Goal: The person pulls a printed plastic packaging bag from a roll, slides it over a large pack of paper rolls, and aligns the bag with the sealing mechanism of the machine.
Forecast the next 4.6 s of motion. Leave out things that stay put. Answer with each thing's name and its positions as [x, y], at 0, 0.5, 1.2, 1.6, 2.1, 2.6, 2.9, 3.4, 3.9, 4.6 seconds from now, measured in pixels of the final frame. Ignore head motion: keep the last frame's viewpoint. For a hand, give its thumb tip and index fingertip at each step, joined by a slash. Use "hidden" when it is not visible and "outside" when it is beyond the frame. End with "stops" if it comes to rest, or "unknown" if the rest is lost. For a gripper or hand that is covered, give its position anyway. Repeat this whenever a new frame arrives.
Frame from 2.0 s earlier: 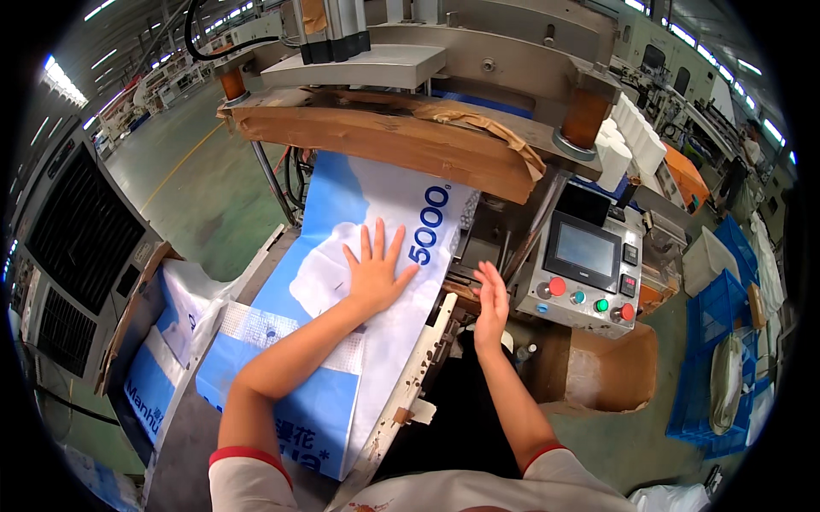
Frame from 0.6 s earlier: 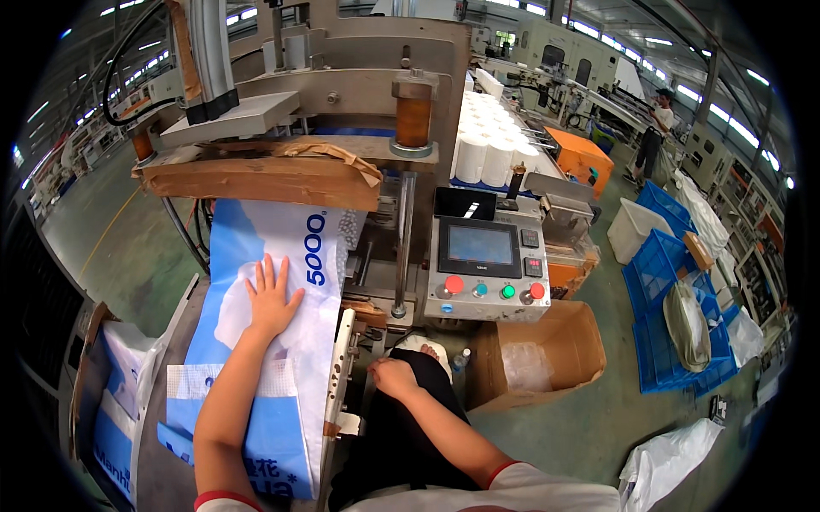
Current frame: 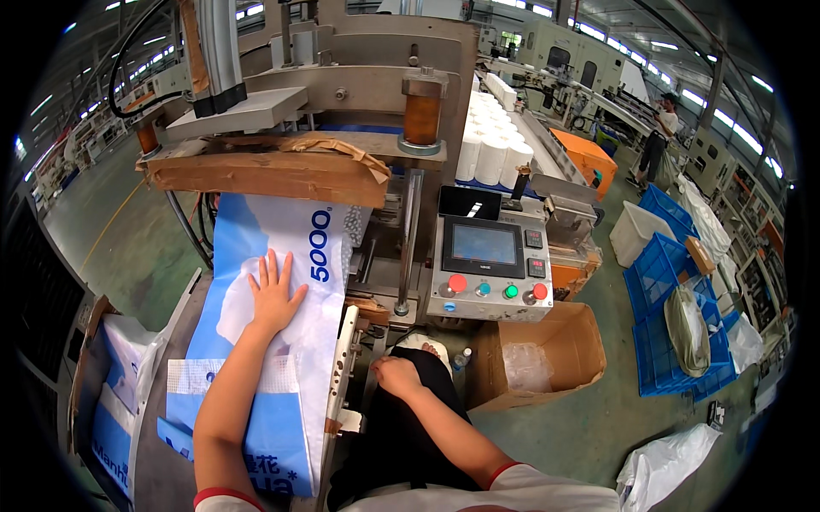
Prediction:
blue and white printed plastic bag: hidden hidden hidden hidden hidden hidden [266, 330] [269, 331] [264, 330] [244, 335]
right hand: [378, 371]/[375, 369] [378, 371]/[376, 370] [379, 370]/[376, 370] [379, 370]/[377, 370] [379, 370]/[377, 370] [379, 371]/[377, 370] [379, 372]/[375, 369] [377, 371]/[376, 370] [379, 371]/[376, 369] [317, 311]/[338, 273]

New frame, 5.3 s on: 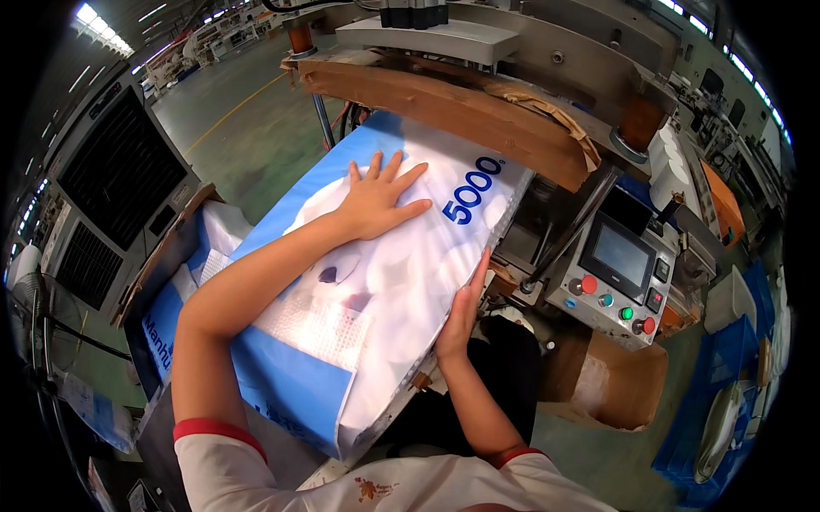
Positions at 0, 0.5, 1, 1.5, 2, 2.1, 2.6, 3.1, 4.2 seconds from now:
blue and white printed plastic bag: [359, 275] [359, 281] [361, 276] [337, 288] [312, 300] [309, 305] [312, 332] [322, 341] [377, 291]
right hand: [467, 288]/[483, 251] [467, 289]/[486, 251] [472, 287]/[488, 249] [486, 264]/[492, 235] [473, 276]/[477, 246] [474, 276]/[475, 244] [472, 281]/[478, 255] [423, 352]/[384, 384] [462, 274]/[413, 320]

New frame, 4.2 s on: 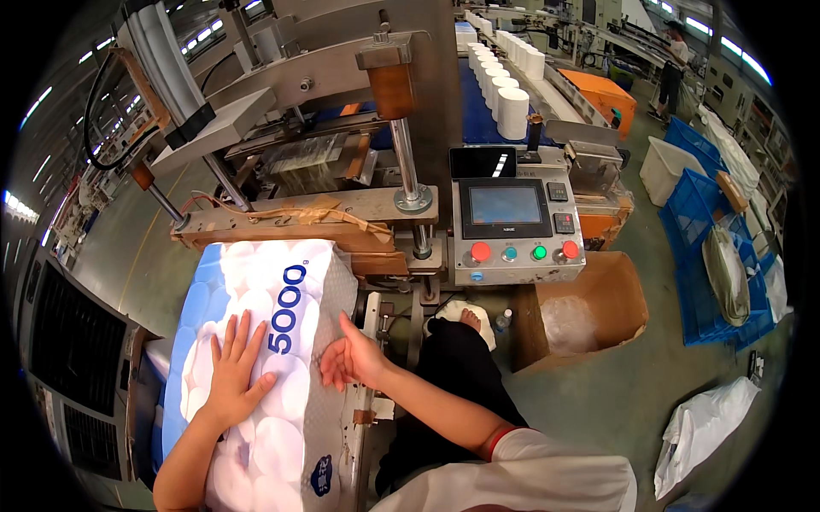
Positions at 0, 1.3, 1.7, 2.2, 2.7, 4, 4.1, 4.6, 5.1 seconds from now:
blue and white printed plastic bag: [256, 365] [259, 503] [259, 503] [259, 503] [259, 503] hidden hidden hidden hidden
blue and white printed plastic bag: hidden [139, 317] [227, 286] [278, 361] [290, 352] [293, 439] [275, 426] [280, 410] [300, 408]
clear plastic offcut strip: hidden hidden hidden hidden hidden [301, 265] [302, 262] [512, 286] hidden
left hand: [277, 377]/[263, 328] [114, 311]/[119, 315] [207, 346]/[223, 330] [383, 429]/[382, 388] [265, 359]/[256, 315] [298, 413]/[290, 373] [282, 399]/[277, 361] [286, 378]/[279, 340] [303, 375]/[293, 338]
right hand: [345, 311]/[324, 370] [471, 330]/[455, 339] [460, 335]/[443, 345] [452, 396]/[440, 391] [483, 358]/[475, 353] [362, 284]/[361, 272] [353, 275]/[350, 270] [560, 295]/[553, 294] [504, 299]/[501, 296]

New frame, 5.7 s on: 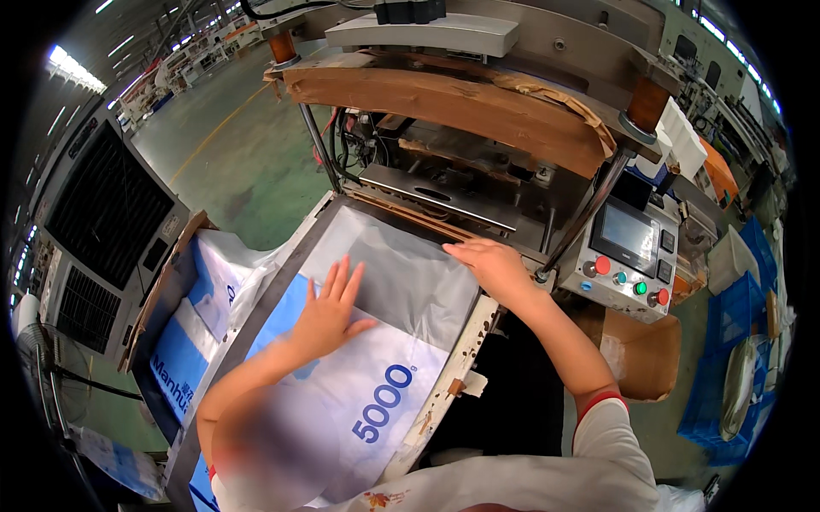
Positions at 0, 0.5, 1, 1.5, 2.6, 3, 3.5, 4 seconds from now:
blue and white printed plastic bag: [346, 358] [375, 351] [404, 270] [404, 263] [402, 273] [395, 282] hidden hidden
left hand: [373, 325]/[359, 264] [345, 202]/[322, 207] [376, 124]/[372, 124] [367, 127]/[367, 122] [429, 154]/[419, 126] [454, 241]/[442, 204] unknown
right hand: [461, 259]/[450, 247] [537, 264]/[531, 271] [558, 169]/[553, 164] [546, 184]/[543, 177] [547, 219]/[548, 200] [525, 317]/[535, 301] [514, 322]/[514, 316] [512, 325]/[511, 322]

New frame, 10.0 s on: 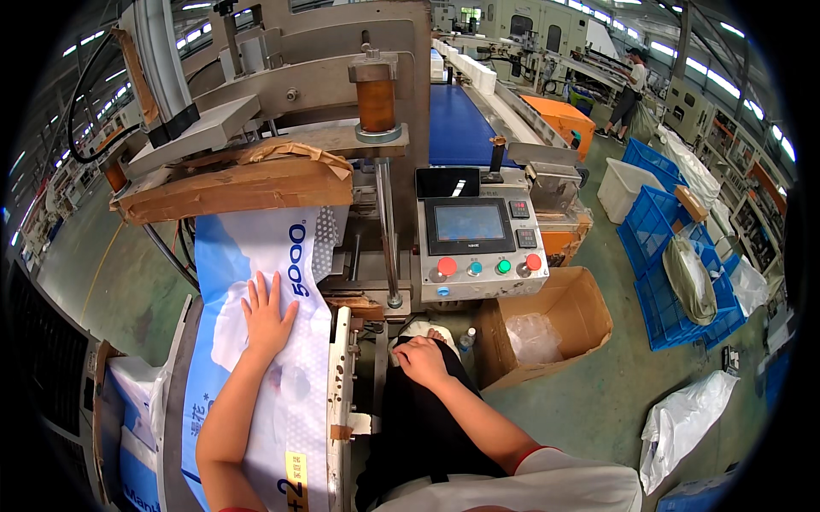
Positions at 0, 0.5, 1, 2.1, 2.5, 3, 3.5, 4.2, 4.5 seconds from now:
blue and white printed plastic bag: hidden hidden hidden [267, 359] [258, 359] [243, 368] [236, 367] [232, 374] [229, 374]
right hand: [399, 355]/[397, 352] [398, 355]/[398, 353] [398, 354]/[398, 353] [400, 355]/[398, 353] [401, 354]/[399, 352] [399, 355]/[396, 352] [326, 382]/[328, 336] [309, 392]/[321, 341] [310, 390]/[319, 340]

